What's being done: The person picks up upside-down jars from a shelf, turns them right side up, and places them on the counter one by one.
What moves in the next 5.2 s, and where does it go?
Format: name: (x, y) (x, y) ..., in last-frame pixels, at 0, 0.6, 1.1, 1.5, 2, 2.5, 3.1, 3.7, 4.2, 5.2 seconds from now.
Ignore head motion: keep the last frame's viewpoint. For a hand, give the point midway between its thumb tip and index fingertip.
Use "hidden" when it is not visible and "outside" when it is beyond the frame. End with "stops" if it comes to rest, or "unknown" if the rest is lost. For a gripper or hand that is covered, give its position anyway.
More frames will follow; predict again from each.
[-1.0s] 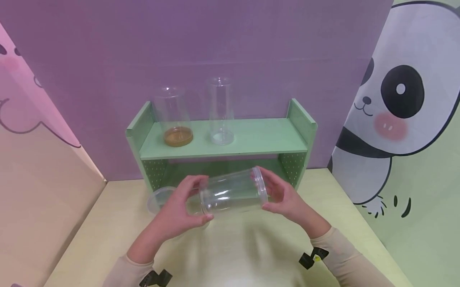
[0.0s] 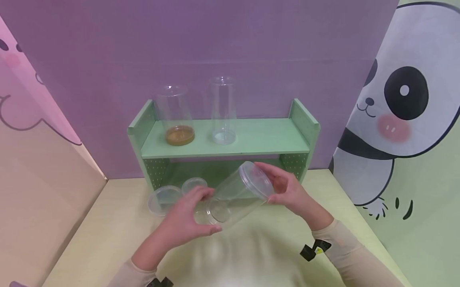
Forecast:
wide clear jar with clear lid: (237, 196) (242, 203) (242, 205) (242, 206) (241, 205) (238, 204) (227, 203) (225, 207) stops
left hand: (213, 207) (225, 221) (230, 220) (210, 200) (136, 154) (137, 143) stops
right hand: (253, 179) (247, 182) (243, 184) (242, 185) (239, 186) (235, 185) (225, 187) (221, 192) (220, 195) (232, 174)

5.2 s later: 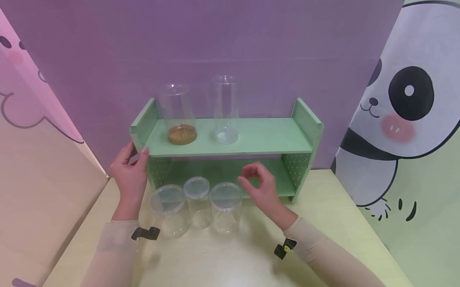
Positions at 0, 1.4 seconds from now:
right hand: (234, 173) (224, 121)

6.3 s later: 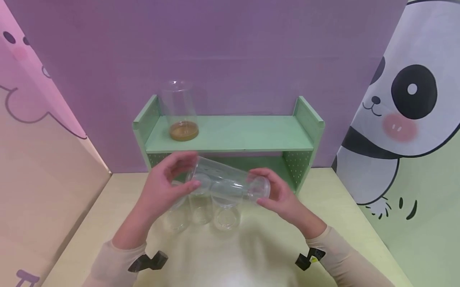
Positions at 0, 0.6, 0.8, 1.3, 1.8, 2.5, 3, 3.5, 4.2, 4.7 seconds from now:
tall narrow clear jar: (227, 181) (229, 182) (231, 182) (237, 185) (236, 199) (245, 197) (256, 193) (260, 190) (257, 192) (254, 196)
left hand: (192, 168) (192, 182) (195, 188) (211, 207) (230, 219) (203, 193) (138, 143) (144, 138) stops
right hand: (246, 186) (252, 177) (254, 171) (249, 162) (230, 174) (237, 173) (247, 171) (253, 168) (251, 174) (248, 180)

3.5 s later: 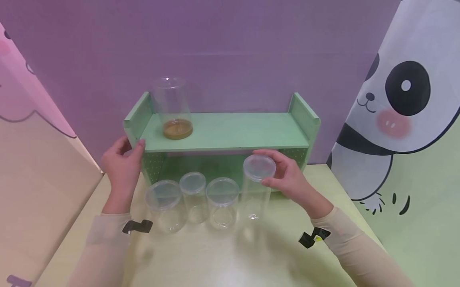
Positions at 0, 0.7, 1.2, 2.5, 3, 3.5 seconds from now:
tall narrow clear jar: (256, 189) (253, 190) (249, 195) stops
right hand: (249, 167) (247, 172) (243, 178) (246, 177) (303, 141) (300, 134)

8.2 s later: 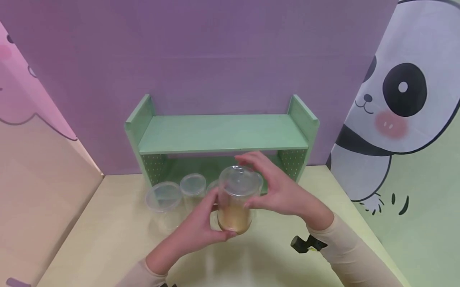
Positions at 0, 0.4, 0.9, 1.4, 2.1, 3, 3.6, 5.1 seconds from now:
clear jar with brown lid: (237, 199) (238, 204) (238, 198) (232, 196) (219, 202) (227, 208) (229, 209) (247, 200)
left hand: (227, 208) (229, 211) (223, 211) (201, 198) (200, 185) (226, 189) (226, 187) (135, 139)
right hand: (231, 181) (228, 187) (236, 182) (249, 191) (233, 208) (227, 206) (226, 205) (245, 195)

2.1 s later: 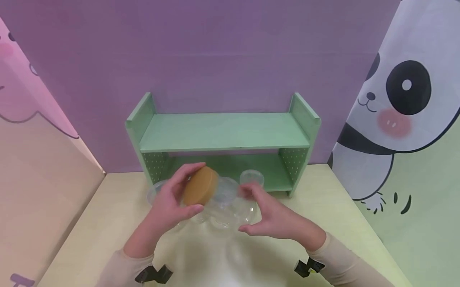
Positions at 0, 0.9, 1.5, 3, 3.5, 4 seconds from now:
clear jar with brown lid: (219, 200) (228, 207) (229, 207) (248, 199) (279, 183) (282, 185)
left hand: (200, 183) (226, 188) (226, 186) (136, 137) stops
right hand: (234, 206) (228, 205) (226, 203) (246, 194) (275, 182) (277, 184)

